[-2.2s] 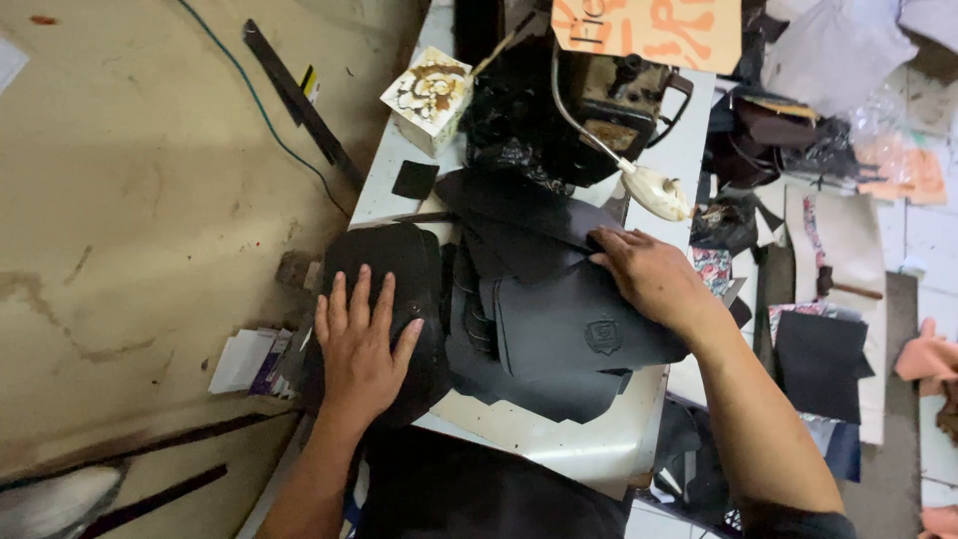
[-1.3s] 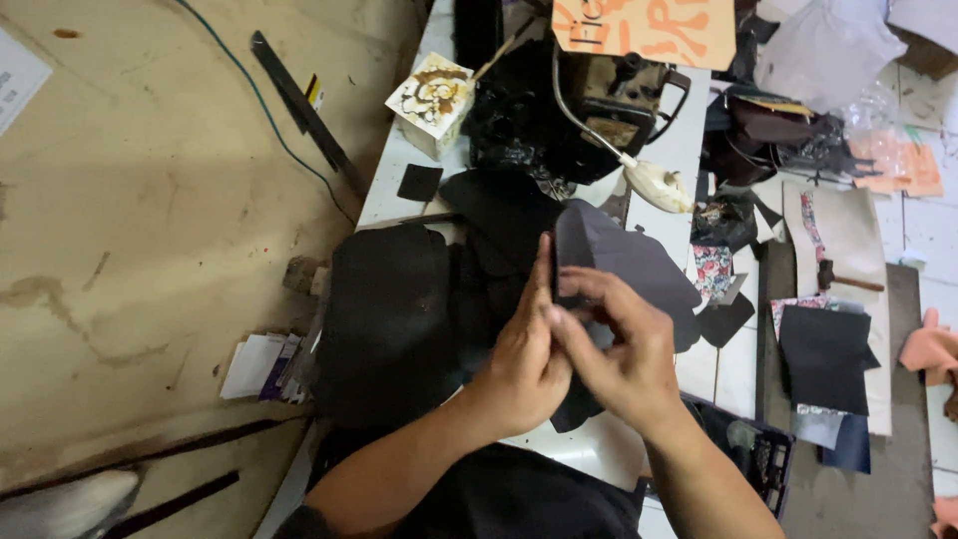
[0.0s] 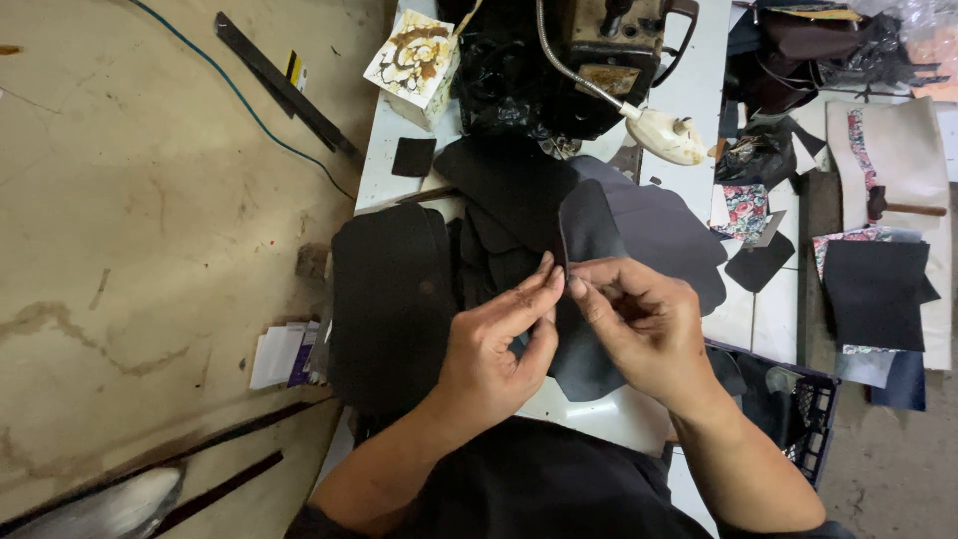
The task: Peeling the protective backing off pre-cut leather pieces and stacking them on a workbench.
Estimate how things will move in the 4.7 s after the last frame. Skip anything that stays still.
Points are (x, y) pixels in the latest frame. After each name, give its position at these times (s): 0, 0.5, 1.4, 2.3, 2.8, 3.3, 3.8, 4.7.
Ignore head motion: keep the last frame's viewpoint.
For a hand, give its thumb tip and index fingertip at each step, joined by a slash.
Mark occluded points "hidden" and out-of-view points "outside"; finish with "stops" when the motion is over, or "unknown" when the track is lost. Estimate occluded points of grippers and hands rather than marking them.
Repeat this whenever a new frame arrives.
black leather flap with metal snap: (591, 284) (588, 292) (588, 308) (592, 307) (545, 282) (538, 242) (555, 230) (528, 239)
left hand: (554, 308)/(570, 273) (551, 307)/(556, 289) (547, 309)/(548, 301) (564, 328)/(559, 305) (471, 253)/(472, 231) (560, 343)/(542, 261) (561, 354)/(548, 304) (521, 353)/(525, 340)
right hand: (571, 283)/(561, 277) (565, 306)/(558, 296) (563, 307)/(553, 306) (569, 314)/(559, 305) (582, 276)/(601, 225) (565, 297)/(550, 272) (580, 340)/(565, 316) (537, 348)/(533, 341)

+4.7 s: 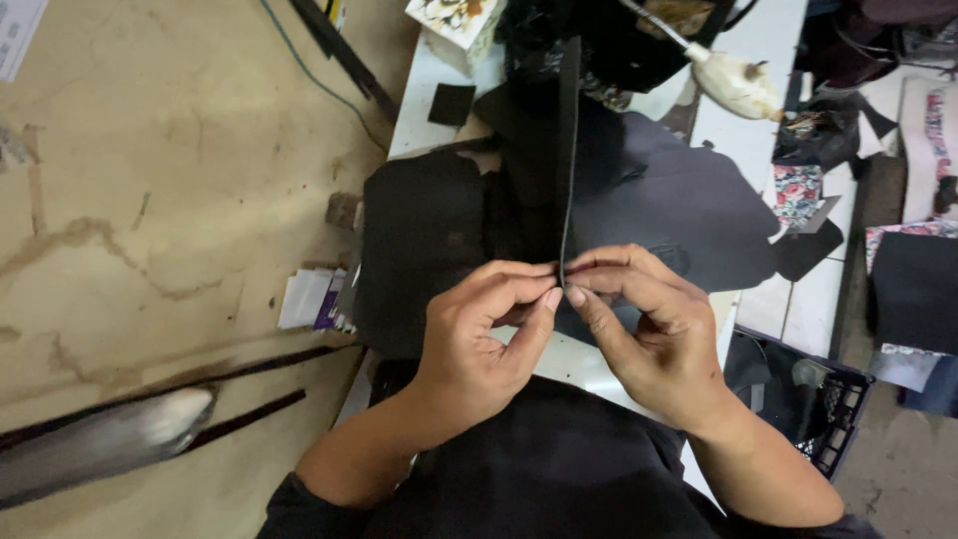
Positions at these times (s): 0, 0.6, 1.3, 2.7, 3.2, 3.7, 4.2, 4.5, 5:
black leather flap with metal snap: (573, 180) (556, 197) (572, 187) (584, 188) (574, 194) (579, 198) (579, 197) (574, 199) (595, 207)
left hand: (555, 299)/(560, 287) (540, 300)/(543, 303) (537, 300)/(545, 300) (539, 298)/(547, 300) (543, 296)/(540, 288) (537, 300)/(544, 292) (551, 304)/(554, 305) (558, 313)/(562, 321) (575, 313)/(567, 334)
right hand: (571, 296)/(568, 288) (555, 301)/(552, 293) (558, 294)/(550, 289) (561, 292)/(551, 287) (558, 292)/(550, 293) (558, 292)/(556, 288) (557, 303)/(552, 294) (570, 305)/(574, 298) (599, 318)/(598, 293)

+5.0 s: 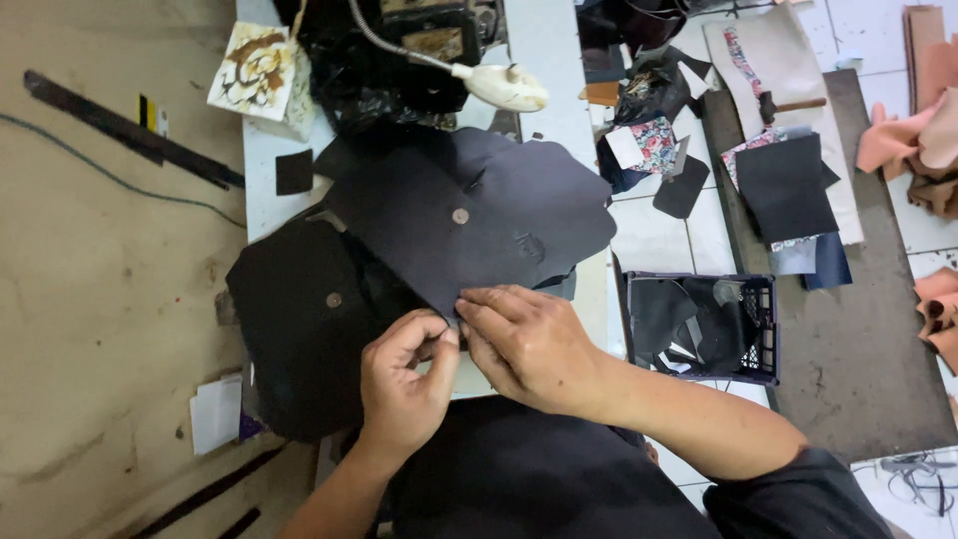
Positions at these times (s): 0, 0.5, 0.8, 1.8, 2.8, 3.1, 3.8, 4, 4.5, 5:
black leather flap with metal snap: (427, 232) (428, 236) (418, 254) (416, 227) (443, 232) (447, 240) (486, 318) (481, 320) (502, 320) (504, 345)
leather piece with green strip: hidden hidden hidden (432, 326) (445, 316) (459, 323) (449, 329) (445, 340) (450, 344) (456, 359)
left hand: (449, 332)/(448, 355) (473, 322)/(471, 344) (476, 322)/(473, 344) (451, 309)/(461, 291) (435, 315)/(426, 255) (454, 306)/(446, 264) (443, 302)/(447, 275) (475, 293)/(434, 262) (439, 279)/(435, 294) (450, 272)/(446, 281)
right hand: (464, 331)/(458, 308) (491, 315)/(489, 308) (478, 333)/(472, 307) (434, 357)/(436, 298) (501, 308)/(466, 247) (458, 285)/(485, 290) (463, 272)/(448, 245) (450, 289)/(467, 292) (470, 265)/(480, 268) (461, 262)/(466, 279)

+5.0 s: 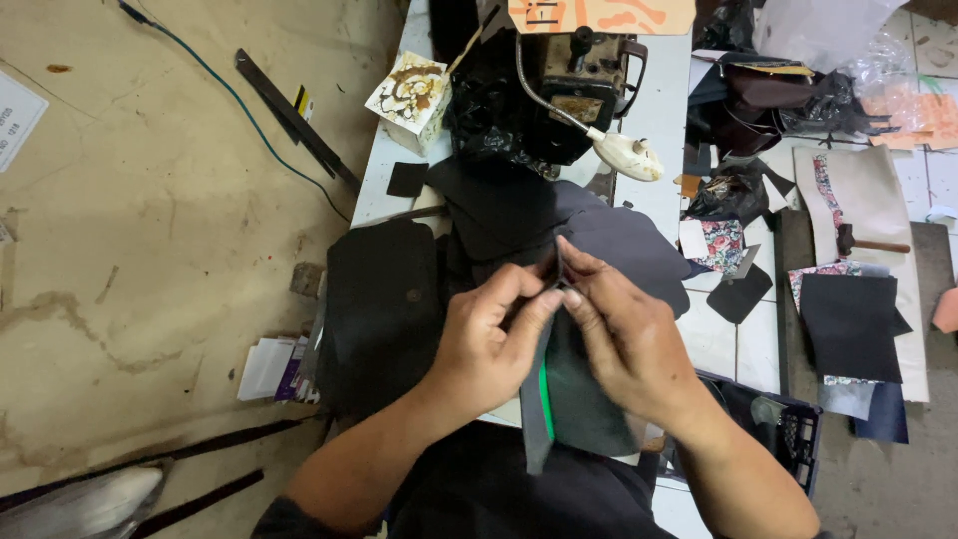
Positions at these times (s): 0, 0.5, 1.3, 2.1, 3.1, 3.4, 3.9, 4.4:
black leather flap with metal snap: (584, 374) (592, 333) (598, 340) (563, 352) (604, 340) (569, 341) (646, 334) (594, 312)
leather piece with green strip: (537, 374) (522, 334) (509, 357) (487, 358) (504, 377) (504, 370) (513, 354) (534, 331)
left hand: (551, 298)/(543, 304) (503, 284)/(517, 287) (508, 295)/(512, 298) (523, 312)/(486, 302) (495, 324)/(456, 335) (521, 317)/(486, 326) (482, 322)/(444, 340) (556, 331)/(546, 227)
right hand: (570, 290)/(566, 307) (610, 281)/(599, 284) (634, 261)/(618, 268) (566, 328)/(549, 312) (630, 271)/(622, 273) (567, 311)/(558, 262) (661, 269)/(663, 283) (569, 355)/(590, 334)

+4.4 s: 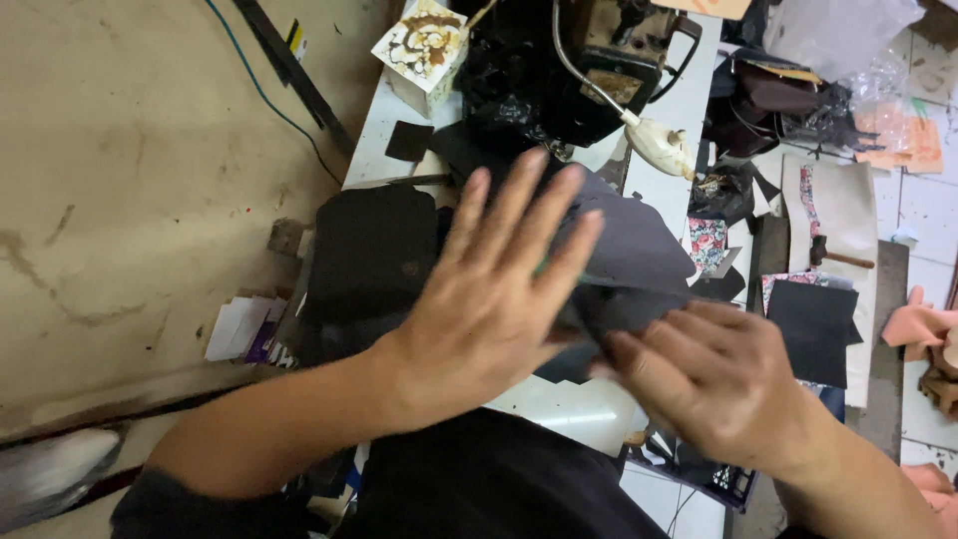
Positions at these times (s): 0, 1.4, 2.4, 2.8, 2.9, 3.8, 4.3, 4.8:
leather piece with green strip: (557, 329) (67, 307) (534, 364) (875, 319) (838, 307) hidden hidden hidden
black leather flap with metal snap: (479, 165) (479, 165) (479, 165) (479, 165) (479, 165) (493, 182) (539, 157) (542, 207)
left hand: (579, 332)/(584, 219) (53, 382)/(41, 359) (461, 388)/(475, 318) (435, 282)/(419, 233) (439, 283)/(422, 238) (424, 283)/(403, 246) (404, 279)/(388, 224) (452, 263)/(430, 202)

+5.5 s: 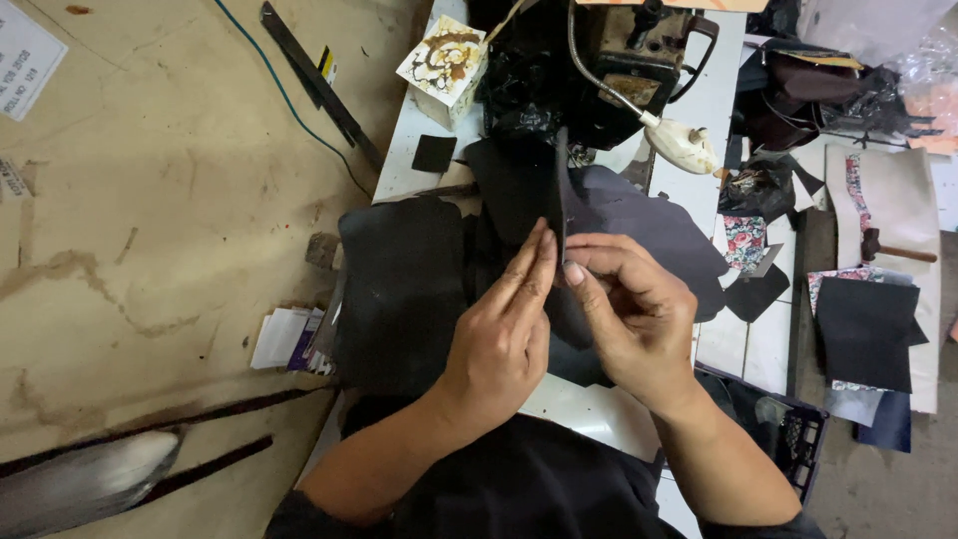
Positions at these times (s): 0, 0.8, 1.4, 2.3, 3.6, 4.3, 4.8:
black leather flap with metal snap: (567, 240) (565, 247) (560, 246) (564, 256) (563, 277) (575, 260) (577, 260)
left hand: (540, 295)/(559, 235) (532, 289)/(536, 270) (534, 293)/(533, 273) (524, 295)/(526, 286) (489, 315)/(488, 298) (522, 314)/(525, 301) (527, 302)/(517, 302)
right hand: (571, 268)/(565, 254) (546, 278)/(536, 274) (543, 279)/(537, 272) (534, 286)/(529, 287) (513, 309)/(521, 309) (528, 310)/(526, 298) (532, 310)/(526, 299)

